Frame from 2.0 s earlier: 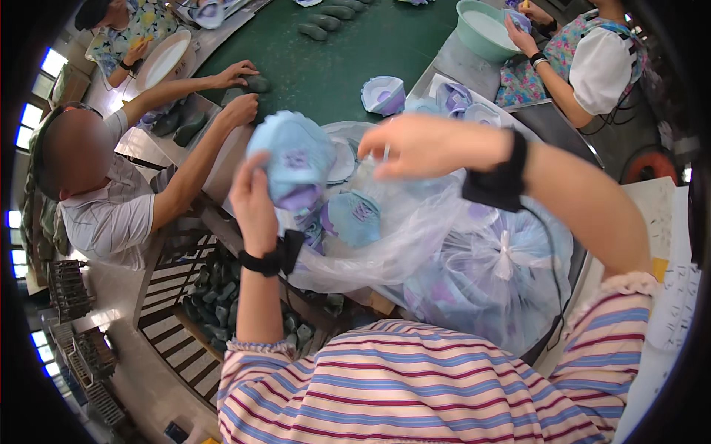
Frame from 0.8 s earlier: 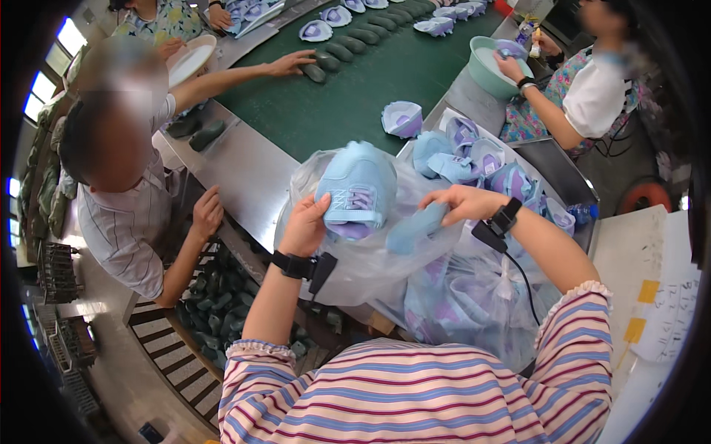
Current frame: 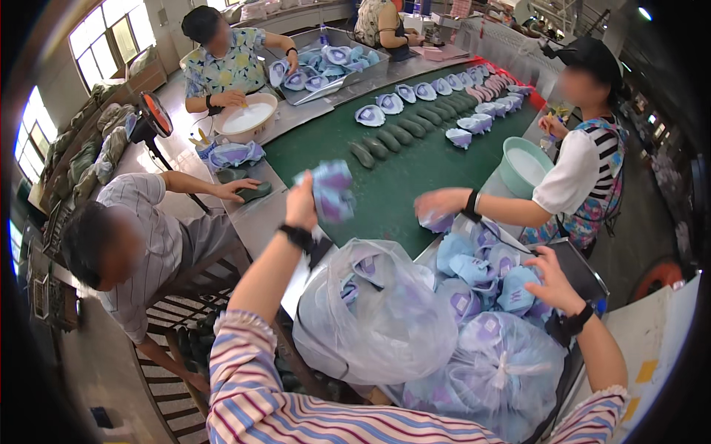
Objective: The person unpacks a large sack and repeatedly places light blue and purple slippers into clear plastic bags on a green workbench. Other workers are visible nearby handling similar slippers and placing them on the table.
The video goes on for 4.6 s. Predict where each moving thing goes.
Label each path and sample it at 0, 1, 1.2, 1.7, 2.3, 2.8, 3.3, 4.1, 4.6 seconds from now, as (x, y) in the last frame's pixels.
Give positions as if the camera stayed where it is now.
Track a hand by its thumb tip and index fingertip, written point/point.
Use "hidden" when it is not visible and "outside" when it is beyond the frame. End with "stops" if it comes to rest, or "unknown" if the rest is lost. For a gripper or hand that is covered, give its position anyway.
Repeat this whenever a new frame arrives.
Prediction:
stack of blue and purple shoe uppers: (331, 191) (322, 133) stops
blue and purple shoe upper: hidden (370, 276) (393, 273) (495, 275) (527, 281) stops
stack of blue and purple shoe uppers: (344, 291) (340, 298) (343, 294) (339, 297) (399, 317) (404, 322) (371, 291) (383, 255) (395, 259)
blue and purple shoe upper: hidden hidden hidden hidden hidden hidden (436, 323) (432, 314) (457, 359)
left hand: (305, 172)/(315, 175) (336, 323)/(332, 286) (343, 323)/(342, 286) (323, 311)/(339, 284) (370, 321)/(387, 313) (371, 330)/(372, 300) (359, 298)/(362, 290) (353, 271)/(369, 256) (385, 258)/(392, 252)
right hand: (528, 290)/(528, 267) (382, 285)/(371, 269) (414, 273)/(403, 264) (516, 253)/(502, 252) (411, 322)/(413, 289) (419, 337)/(416, 296) (442, 332)/(440, 297) (455, 341)/(456, 336) (470, 364)/(464, 347)

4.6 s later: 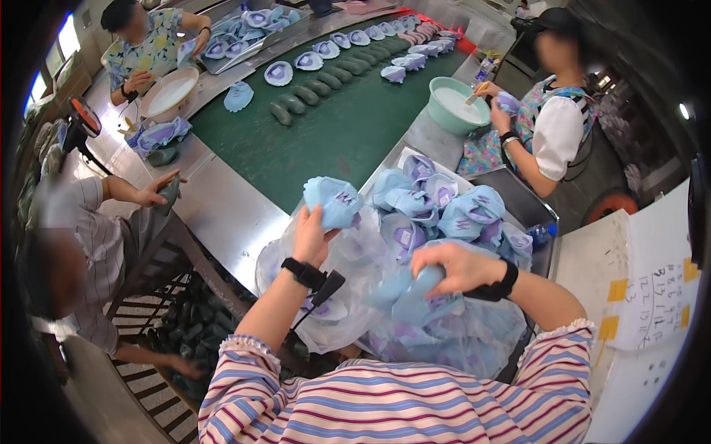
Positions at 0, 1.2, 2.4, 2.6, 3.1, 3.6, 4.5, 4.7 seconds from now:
clear plastic bag: (328, 283) (328, 283) (328, 283) (328, 283) (328, 283) (329, 274) (338, 299) (338, 299)
stack of blue and purple shoe uppers: (332, 202) (424, 218) (224, 83) (235, 107) (235, 107) (235, 107) hidden hidden
blue and purple shoe upper: (413, 291) (449, 240) hidden hidden hidden hidden hidden hidden
stack of blue and purple shoe uppers: hidden hidden (317, 305) (317, 305) (298, 289) (287, 245) (385, 279) (356, 229)
left hand: (322, 202)/(328, 196) (417, 227)/(428, 204) (250, 106)/(247, 99) (319, 256)/(323, 248) (302, 296)/(291, 274) (264, 248)/(288, 234) (371, 278)/(374, 259) (339, 219)/(336, 212)
right hand: (427, 295)/(417, 278) (445, 225)/(453, 191) (448, 281)/(430, 257) (413, 281)/(397, 268) (332, 322)/(312, 311) (335, 297)/(338, 292) (397, 255)/(394, 258) (412, 261)/(407, 252)

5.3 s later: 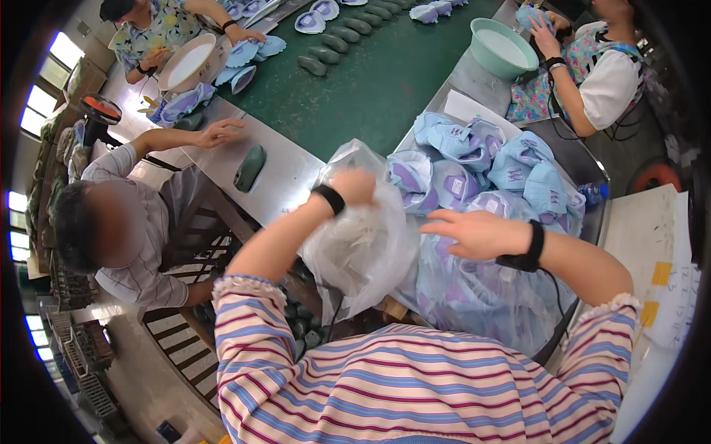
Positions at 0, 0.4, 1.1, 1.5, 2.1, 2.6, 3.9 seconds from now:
clear plastic bag: (358, 233) (378, 239) (506, 378) outside hidden hidden outside
left hand: (370, 204)/(364, 195) (431, 256)/(438, 235) (418, 361)/(446, 348) (108, 362)/(92, 353) (476, 386)/(498, 363) (454, 412)/(481, 387) (550, 435)/(565, 432)
right hand: (450, 253)/(426, 227) (470, 224)/(469, 216) (550, 249)/(556, 244) (576, 309)/(569, 294) (562, 380)/(574, 370) outside outside

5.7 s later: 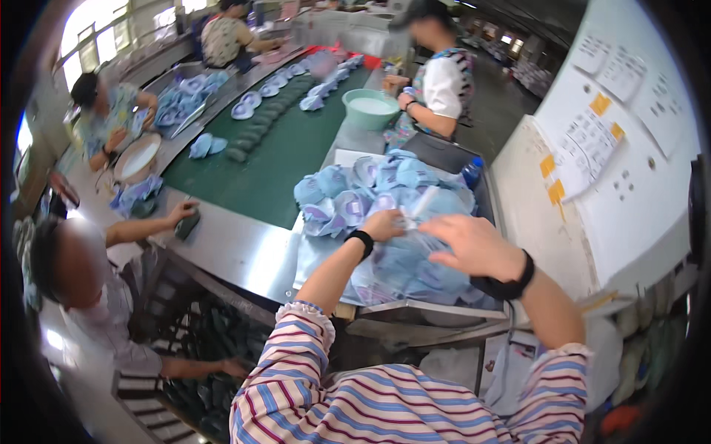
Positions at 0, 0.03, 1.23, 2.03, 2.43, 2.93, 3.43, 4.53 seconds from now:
clear plastic bag full of shoe uppers: (413, 255) (420, 254) (277, 235) (339, 207) (342, 193) (351, 234) (358, 234) (343, 228)
left hand: (401, 231)/(399, 212) (410, 232)/(409, 216) (192, 228)/(190, 245) (312, 218)/(314, 222) (341, 175)/(343, 181) (358, 234)/(354, 230) (338, 225)/(331, 219) (264, 231)/(258, 231)
right hand: (443, 259)/(434, 230) (441, 248)/(434, 220) (309, 241)/(299, 239) (362, 180)/(356, 174) (356, 205)/(358, 176) (369, 211)/(368, 210) (422, 197)/(413, 207) (416, 178)/(415, 176)

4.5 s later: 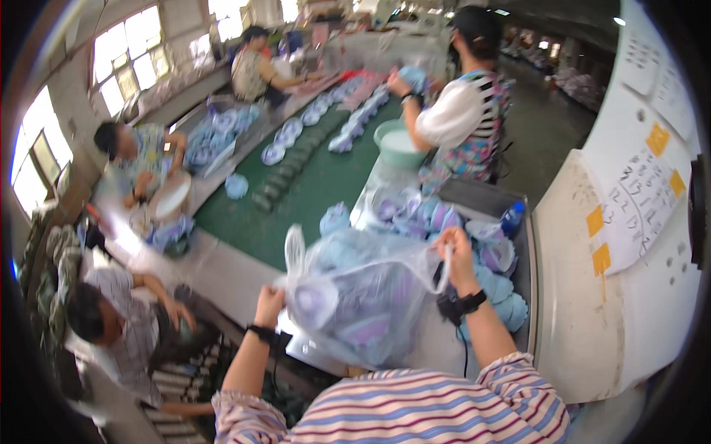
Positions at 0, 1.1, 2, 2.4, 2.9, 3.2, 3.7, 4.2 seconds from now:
clear plastic bag full of shoe uppers: (358, 297) (348, 300) (354, 300) (359, 299) (376, 294) (369, 295) (378, 302) (374, 299)
blue and purple shoe upper: hidden hidden (353, 312) (353, 312) (353, 312) (353, 312) (353, 312) (312, 292)
left hand: (281, 291)/(275, 290) (287, 329)/(281, 314) (277, 299)/(282, 286) (290, 332)/(289, 315) (353, 362)/(352, 349) (336, 355)/(332, 345) (324, 374)/(328, 363) (315, 302)/(313, 291)
right hand: (439, 246)/(438, 244) (425, 324)/(419, 315) (392, 240)/(390, 238) (423, 244)/(419, 234) (418, 261)/(425, 243) (403, 343)/(400, 330) (427, 375)/(414, 363) (400, 326)/(393, 306)

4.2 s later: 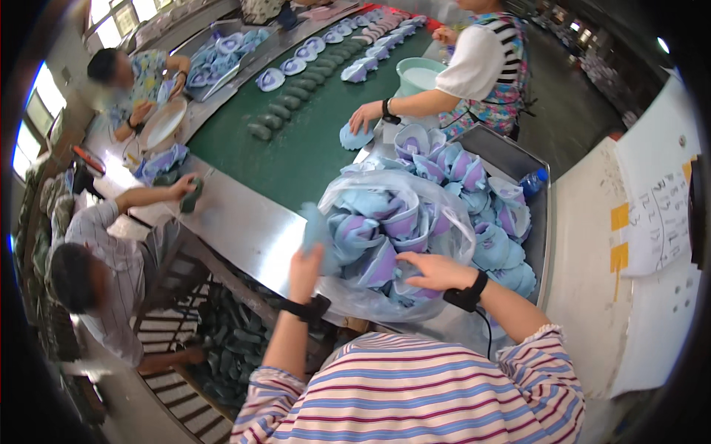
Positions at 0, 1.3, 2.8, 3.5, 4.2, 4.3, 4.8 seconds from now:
blue and purple shoe upper: (318, 235) (382, 220) (480, 161) (468, 208) (468, 208) (468, 208) hidden
blue and purple shoe upper: (413, 283) (400, 253) (496, 211) (506, 210) stops
stack of blue and purple shoe uppers: (380, 208) (380, 208) (380, 208) (371, 194) (343, 200) (338, 211) (379, 199)
left hand: (320, 247)/(319, 233) (362, 229)/(365, 223) (444, 186)/(450, 153) (357, 224)/(359, 193) (334, 202)/(342, 191) (329, 223)/(337, 212) (322, 226)/(337, 202)
right hand: (412, 281)/(405, 258) (405, 216)/(406, 198) (535, 214)/(549, 204) (375, 225)/(381, 191) (352, 217)/(347, 197) (341, 219)/(335, 197) (416, 192)/(388, 171)

